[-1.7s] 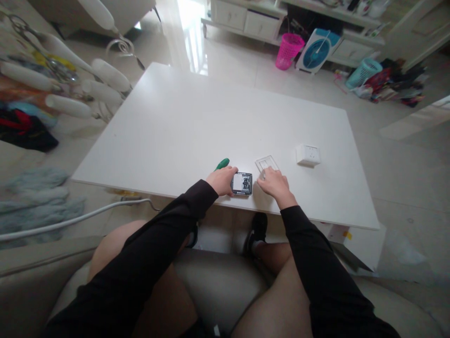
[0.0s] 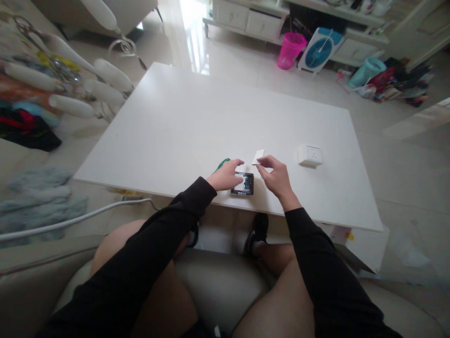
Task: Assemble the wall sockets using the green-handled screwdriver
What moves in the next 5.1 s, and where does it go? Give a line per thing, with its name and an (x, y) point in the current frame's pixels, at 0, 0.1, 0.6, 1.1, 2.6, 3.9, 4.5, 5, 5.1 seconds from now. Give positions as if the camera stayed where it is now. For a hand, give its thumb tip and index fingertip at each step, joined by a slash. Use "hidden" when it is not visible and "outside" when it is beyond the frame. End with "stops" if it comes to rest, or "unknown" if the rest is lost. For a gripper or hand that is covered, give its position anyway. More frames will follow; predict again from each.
small white rocker cover: (258, 157) (249, 167) (247, 162) (250, 174) (248, 182) stops
left hand: (241, 181)/(244, 165) (243, 171)/(245, 163) (247, 167)/(244, 167) (244, 176)/(246, 175) (239, 194)/(243, 177) stops
right hand: (257, 165)/(256, 163) (251, 168)/(250, 166) (247, 173)/(250, 154) (248, 182)/(247, 167) (246, 193)/(245, 178) stops

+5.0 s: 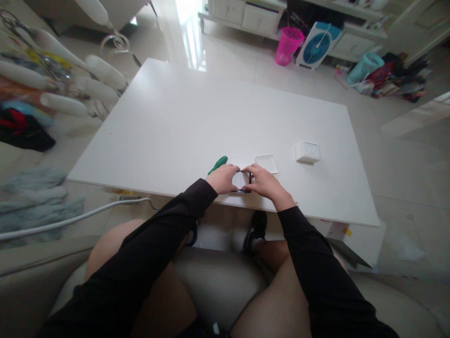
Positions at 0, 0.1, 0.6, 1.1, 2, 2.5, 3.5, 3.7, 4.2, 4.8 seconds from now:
white square faceplate frame: (266, 164) (266, 164) (266, 164) (266, 164) (262, 160) (254, 151) (254, 155) (259, 143) (243, 152) (240, 175)
left hand: (237, 189)/(239, 173) (237, 189)/(240, 173) (236, 188)/(238, 176) (238, 188)/(238, 178) (235, 184)/(242, 174) (238, 163)/(240, 155) (242, 164)/(241, 162) (242, 160)/(239, 150) (239, 156)/(239, 152) (234, 167)/(242, 162)
right hand: (244, 188)/(241, 174) (244, 188)/(241, 174) (244, 189)/(243, 178) (244, 180)/(244, 175) (267, 167)/(261, 163) (264, 160)/(271, 153) (259, 156)/(268, 152) (258, 155)/(268, 155) (245, 168)/(250, 161) (238, 188)/(234, 159)

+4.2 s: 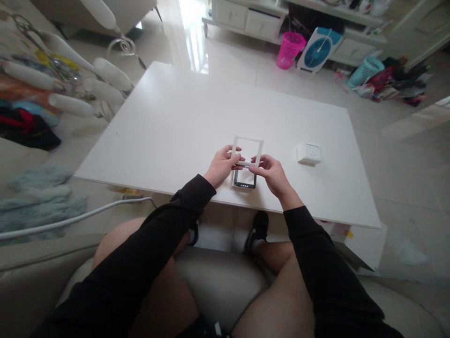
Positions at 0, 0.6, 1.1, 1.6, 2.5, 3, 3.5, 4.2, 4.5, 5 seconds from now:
white square faceplate frame: (247, 152) (243, 175) (246, 174) (245, 177) (244, 180) stops
left hand: (242, 156)/(242, 152) (237, 167)/(245, 162) (244, 187)/(246, 164) (236, 188)/(245, 172) (237, 194)/(239, 173) stops
right hand: (248, 168)/(252, 161) (241, 188)/(237, 159) (247, 186)/(246, 166) (249, 190)/(244, 168) (248, 193)/(244, 173) stops

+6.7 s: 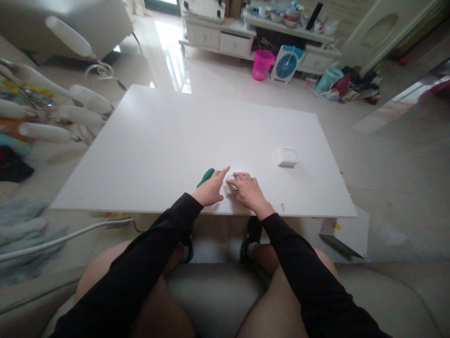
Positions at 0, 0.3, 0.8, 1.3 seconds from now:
wall switch box with dark inner plate: (234, 186) (275, 180) (287, 174) (288, 173)
small white rocker cover: (237, 182) (279, 176) (292, 171) (292, 169)
white square faceplate frame: (235, 183) (277, 177) (289, 172) (289, 170)
left hand: (220, 197)/(230, 167) (231, 199)/(238, 177) (232, 199)/(239, 183) (235, 203)/(244, 192)
right hand: (238, 190)/(227, 182) (278, 184)/(270, 175) (278, 181)/(283, 169) (276, 180)/(278, 174)

